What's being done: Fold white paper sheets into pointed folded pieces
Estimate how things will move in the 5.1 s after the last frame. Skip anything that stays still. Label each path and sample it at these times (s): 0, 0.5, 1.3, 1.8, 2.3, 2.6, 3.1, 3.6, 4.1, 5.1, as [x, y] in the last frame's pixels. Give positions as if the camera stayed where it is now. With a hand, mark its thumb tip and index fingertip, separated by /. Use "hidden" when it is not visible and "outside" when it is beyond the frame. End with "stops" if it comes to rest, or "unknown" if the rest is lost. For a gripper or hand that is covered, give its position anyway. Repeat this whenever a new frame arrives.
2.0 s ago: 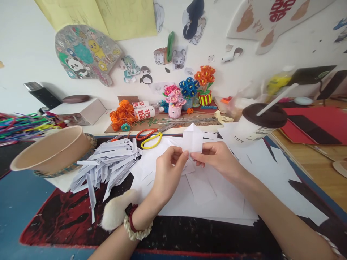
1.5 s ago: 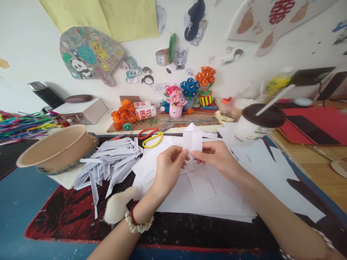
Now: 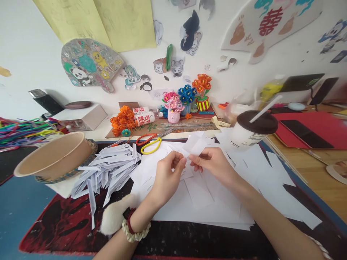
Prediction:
folded white paper piece: [195, 146] [187, 153] [186, 174] [187, 177] stops
left hand: [186, 159]/[184, 166] [183, 158]/[178, 163] [177, 174]/[179, 174] [177, 174]/[180, 175] [177, 174]/[181, 172] [177, 174]/[182, 172] [177, 172]/[185, 171] [175, 171]/[185, 173] [182, 175]/[185, 175] [178, 181]/[186, 171]
right hand: [188, 159]/[192, 163] [190, 166]/[190, 168] [194, 173]/[196, 175] [196, 173]/[196, 174] [197, 172]/[197, 175] [198, 172]/[192, 172] [197, 170]/[191, 172] [199, 170]/[191, 174] [197, 173]/[193, 177] [201, 172]/[192, 175]

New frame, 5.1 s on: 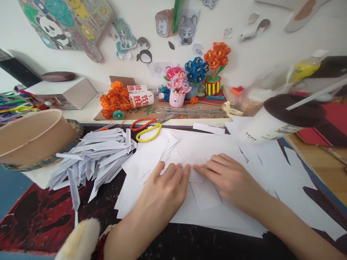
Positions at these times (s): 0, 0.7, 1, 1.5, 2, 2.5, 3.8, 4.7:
folded white paper piece: [192, 175] [191, 175] [192, 176] [191, 175] [191, 172] [192, 170] [200, 183] [193, 174]
left hand: [179, 178]/[190, 166] [173, 176]/[181, 174] [173, 177]/[181, 179] [173, 179]/[184, 167] [174, 172]/[183, 164] [182, 175]/[184, 173] [191, 184]/[184, 185] [183, 175]/[180, 177]
right hand: [209, 170]/[196, 171] [214, 169]/[198, 168] [219, 172]/[198, 167] [223, 184]/[195, 168] [212, 174]/[196, 167] [203, 176]/[197, 171] [214, 190]/[209, 168] [208, 181]/[213, 186]

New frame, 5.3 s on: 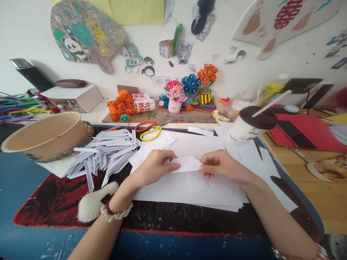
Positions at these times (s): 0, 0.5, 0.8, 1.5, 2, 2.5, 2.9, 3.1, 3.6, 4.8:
left hand: [179, 165]/[175, 168] [178, 165]/[175, 167] [178, 165]/[175, 167] [178, 165]/[174, 167] [179, 168]/[175, 171] [180, 169]/[179, 169] [179, 167]/[177, 167] [179, 166]/[178, 164] [176, 164]/[180, 165] [179, 166]/[185, 166]
right hand: [198, 170]/[203, 175] [198, 174]/[199, 175] [196, 172]/[200, 174] [197, 173]/[198, 174] [196, 173]/[196, 172] [193, 171]/[198, 172] [194, 170]/[194, 167] [192, 167]/[190, 162] [191, 165]/[189, 162] [199, 162]/[189, 164]

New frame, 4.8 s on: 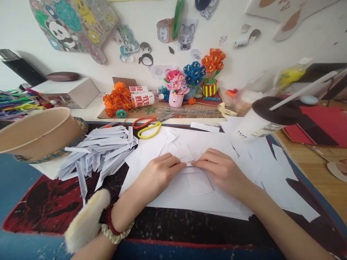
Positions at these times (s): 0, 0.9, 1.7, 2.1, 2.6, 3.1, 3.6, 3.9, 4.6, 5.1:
left hand: [180, 169]/[187, 167] [180, 170]/[183, 169] [170, 173]/[185, 168] [175, 171]/[182, 169] [170, 169]/[176, 171] [176, 169]/[182, 168] [171, 165]/[182, 166] [169, 164]/[183, 166] [163, 163]/[182, 165] [178, 165]/[177, 164]
right hand: [202, 163]/[192, 165] [201, 166]/[193, 169] [213, 170]/[193, 168] [213, 173]/[191, 168] [202, 170]/[187, 166] [211, 169]/[183, 165] [215, 167]/[185, 166] [219, 165]/[189, 167] [217, 162]/[195, 169] [190, 165]/[190, 166]

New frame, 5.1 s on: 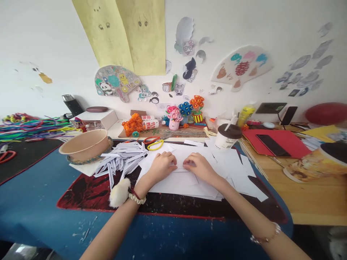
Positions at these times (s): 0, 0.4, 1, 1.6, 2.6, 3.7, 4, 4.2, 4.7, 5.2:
folded white paper piece: [181, 168] [179, 168] [180, 167] [179, 167] [182, 155] stops
left hand: [176, 166]/[176, 166] [174, 167]/[175, 167] [173, 169]/[173, 173] [171, 168]/[171, 170] [178, 153]/[179, 156] [179, 151]/[178, 154] [178, 152]/[178, 155] [179, 151]/[178, 155] [178, 152]/[178, 155] [178, 149]/[178, 152]
right hand: [185, 166]/[185, 167] [184, 168]/[184, 168] [188, 168]/[185, 174] [186, 169]/[183, 169] [185, 153]/[187, 156] stops

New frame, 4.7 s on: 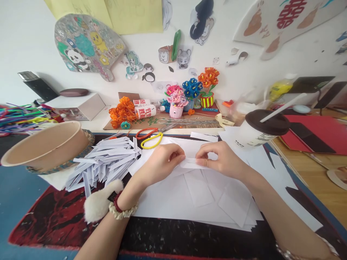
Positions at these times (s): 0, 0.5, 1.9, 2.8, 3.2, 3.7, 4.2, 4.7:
folded white paper piece: [191, 163] [191, 161] [192, 162] [192, 166] [193, 165] [196, 169] [197, 171] [196, 166]
left hand: [184, 157]/[183, 162] [183, 153]/[184, 157] [188, 156]/[184, 163] [185, 160]/[184, 164] [183, 167]/[187, 168] [184, 171]/[184, 175] [180, 178]/[184, 173] [188, 169]/[186, 173]
right hand: [195, 160]/[199, 164] [197, 159]/[200, 163] [194, 159]/[194, 164] [197, 166]/[198, 167] [201, 167]/[199, 170] [213, 169]/[205, 175] [224, 177]/[205, 171] [205, 167]/[202, 171]

